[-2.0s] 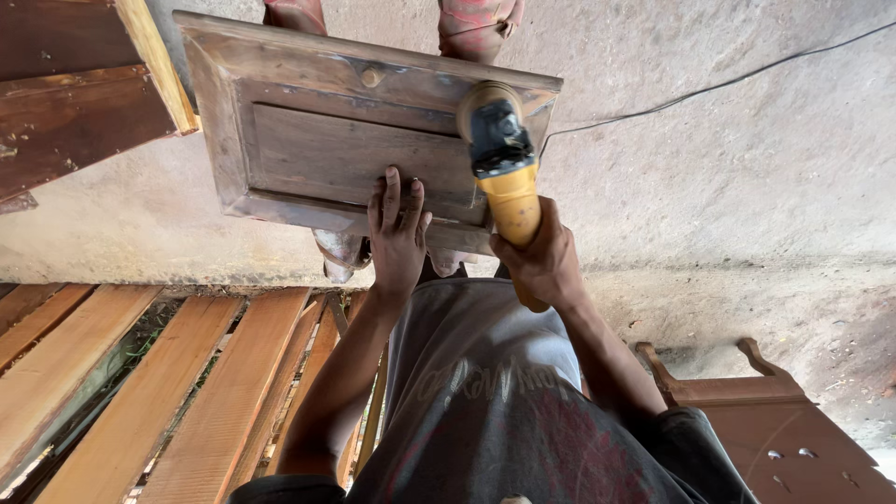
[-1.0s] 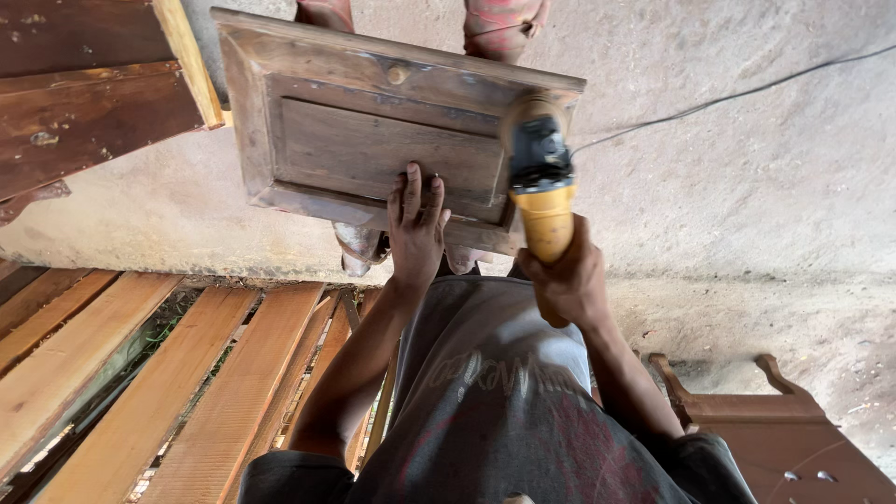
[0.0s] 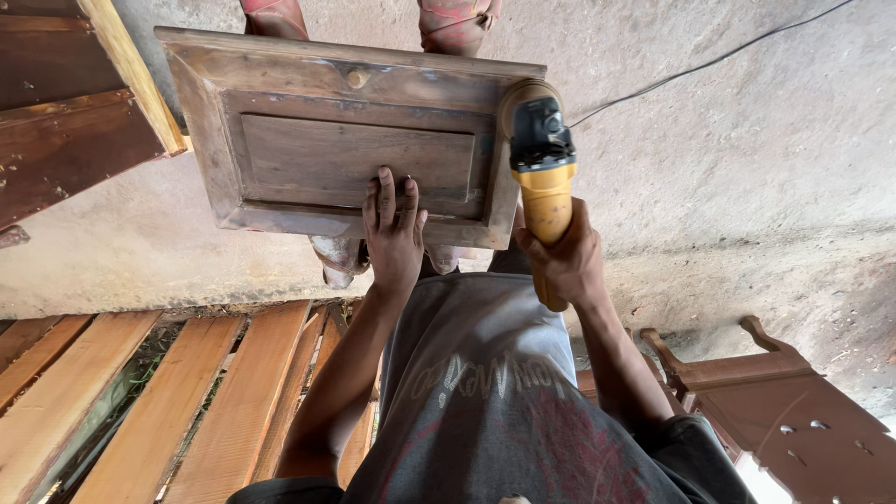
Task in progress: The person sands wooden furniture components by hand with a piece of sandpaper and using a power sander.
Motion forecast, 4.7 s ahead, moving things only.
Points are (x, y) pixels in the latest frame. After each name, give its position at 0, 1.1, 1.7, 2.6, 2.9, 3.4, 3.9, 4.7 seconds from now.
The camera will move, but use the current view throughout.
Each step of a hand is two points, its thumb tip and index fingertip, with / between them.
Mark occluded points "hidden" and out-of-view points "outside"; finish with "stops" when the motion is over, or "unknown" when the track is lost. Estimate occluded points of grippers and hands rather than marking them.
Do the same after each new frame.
yellow power sander: (543, 179) (566, 188) (547, 189) (715, 255) (771, 253) (821, 214) outside hidden
sanded wooden cabinet door with knob: (356, 146) (356, 146) (356, 146) (356, 146) (356, 146) (356, 146) (356, 146) (376, 156)
left hand: (427, 212)/(414, 181) (428, 212)/(417, 180) (429, 211)/(417, 179) (602, 330)/(636, 304) (446, 347)/(416, 311) (407, 361)/(370, 340) (334, 313)/(303, 293) (248, 218)/(245, 198)
right hand: (520, 230)/(551, 206) (545, 239)/(569, 210) (524, 241)/(554, 214) (687, 271)/(685, 247) (750, 263)/(740, 251) (769, 240)/(752, 225) outside/(869, 221) (516, 270)/(522, 255)

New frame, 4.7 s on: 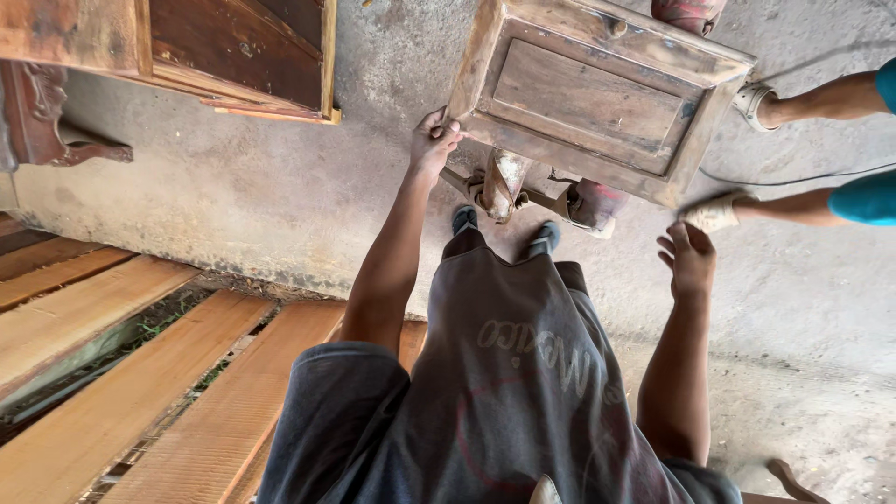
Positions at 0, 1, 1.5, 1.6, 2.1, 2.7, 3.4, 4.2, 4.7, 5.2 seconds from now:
sanded wooden cabinet door with knob: (594, 95) (584, 136) (581, 144) (578, 138) (578, 138) (577, 137) (568, 147) stops
left hand: (458, 121)/(457, 109) (458, 218)/(457, 208) (367, 228)/(366, 239) (319, 236)/(326, 240) (273, 258)/(270, 260) (245, 269)/(238, 265) outside outside outside (40, 196)/(7, 163)
right hand: (679, 224)/(677, 221) (677, 215)/(678, 213) (666, 224)/(676, 233) (642, 227)/(655, 238) (566, 208)/(556, 206) (562, 187)/(553, 164) (370, 249)/(388, 260) (410, 254)/(424, 257) (531, 159)/(520, 158) (516, 187)/(521, 196)

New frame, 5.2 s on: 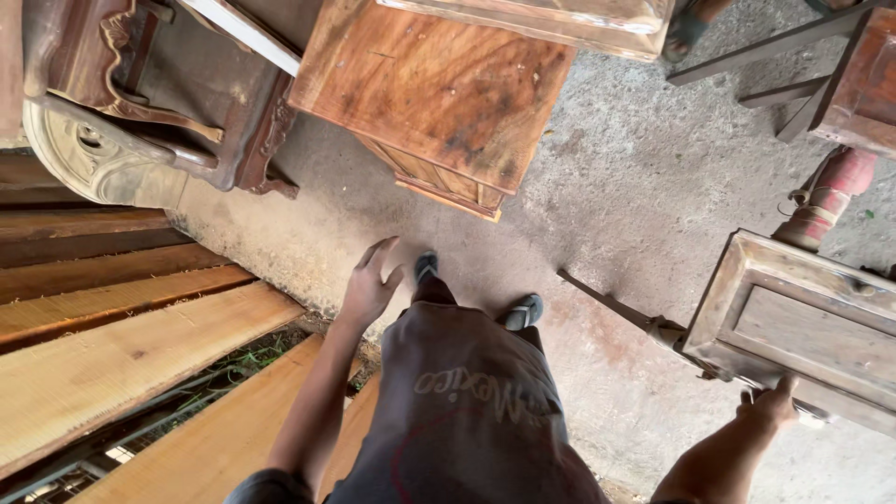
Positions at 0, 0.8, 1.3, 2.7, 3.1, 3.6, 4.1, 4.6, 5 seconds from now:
sandpaper piece, red with cream backing: outside outside outside (337, 180) (315, 268) (389, 303) (366, 221) (371, 169) (384, 139)
second sandpaper piece, red with cream backing: outside outside outside outside outside (452, 49) (393, 197) (392, 152) (366, 125)
left hand: (403, 268)/(395, 237) (304, 159)/(308, 153) (235, 125)/(236, 113) outside outside (457, 42)/(462, 32) (407, 189)/(422, 199) (395, 136)/(408, 152) (379, 107)/(397, 120)
right hand: (804, 371)/(782, 373) (501, 178)/(518, 174) outside (343, 176)/(349, 176) (319, 268)/(328, 268) (393, 307)/(404, 304) (367, 217)/(392, 211) (377, 170)/(383, 181) (389, 138)/(400, 149)

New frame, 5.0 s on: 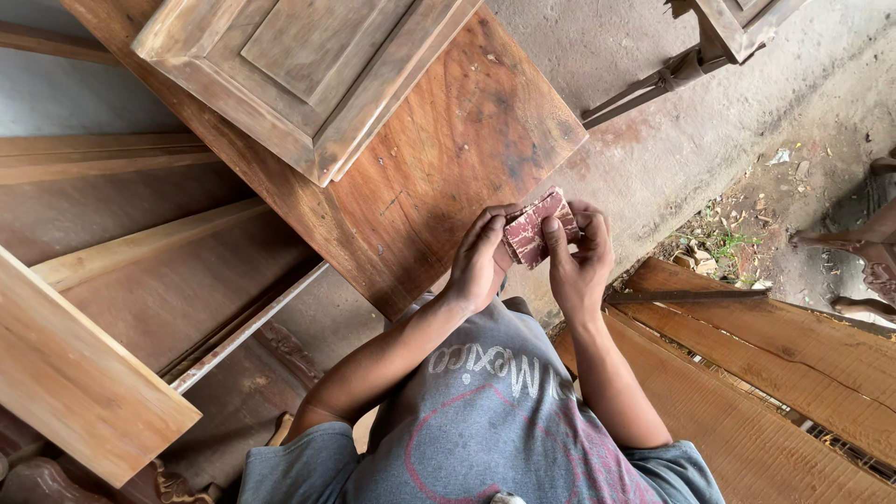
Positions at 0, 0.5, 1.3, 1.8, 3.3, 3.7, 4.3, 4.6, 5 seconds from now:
sandpaper piece, red with cream backing: (540, 228) (500, 242) (416, 241) (358, 102) outside (405, 58) outside (382, 73) (615, 151)
left hand: (497, 221)/(519, 209) (478, 245)/(474, 237) (403, 232)/(390, 225) (308, 71)/(295, 35) (307, 76)/(305, 41) (306, 81)/(304, 47) (314, 83)/(310, 47) (312, 70)/(312, 35) (310, 77)/(313, 44)
right hand: (552, 221)/(561, 216) (495, 256)/(497, 245) (424, 263)/(408, 235) (354, 152)/(333, 119) (462, 8)/outside (444, 79)/(446, 50) (456, 53)/(434, 20) (399, 114)/(372, 74) (608, 180)/(606, 157)

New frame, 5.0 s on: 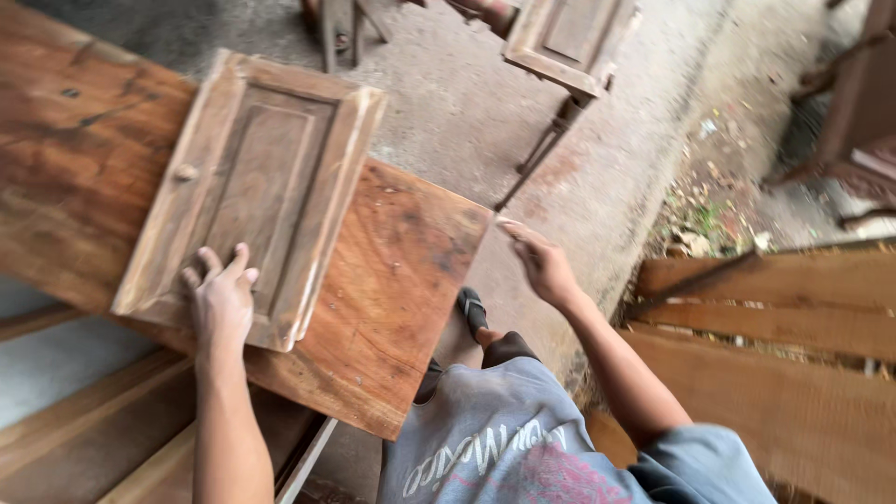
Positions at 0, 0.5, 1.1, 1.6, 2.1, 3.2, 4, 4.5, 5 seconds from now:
sandpaper piece, red with cream backing: (510, 225) (650, 280) (781, 253) (849, 132) (894, 15) outside outside outside outside
left hand: (254, 271)/(248, 247) (497, 230)/(494, 203) (758, 243)/(750, 241) (831, 124)/(827, 123) (884, 3)/(879, 4) outside outside outside outside
right hand: (516, 249)/(506, 232) (663, 285)/(651, 280) (803, 246)/(783, 238) (877, 125)/(881, 109) outside outside outside outside outside

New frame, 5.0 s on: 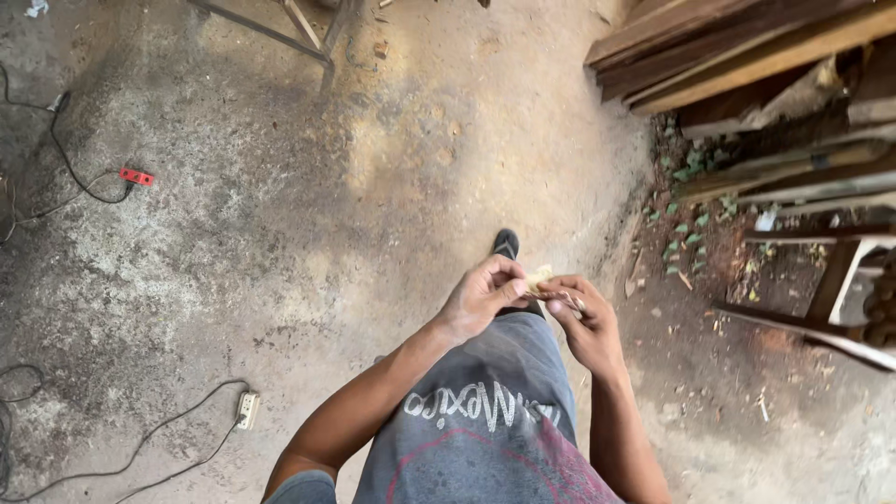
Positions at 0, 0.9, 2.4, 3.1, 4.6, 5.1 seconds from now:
sandpaper piece, red with cream backing: (553, 290) outside outside outside outside outside
left hand: (520, 281)/(524, 276) outside outside outside outside outside
right hand: (551, 303)/(544, 289) outside outside outside outside outside

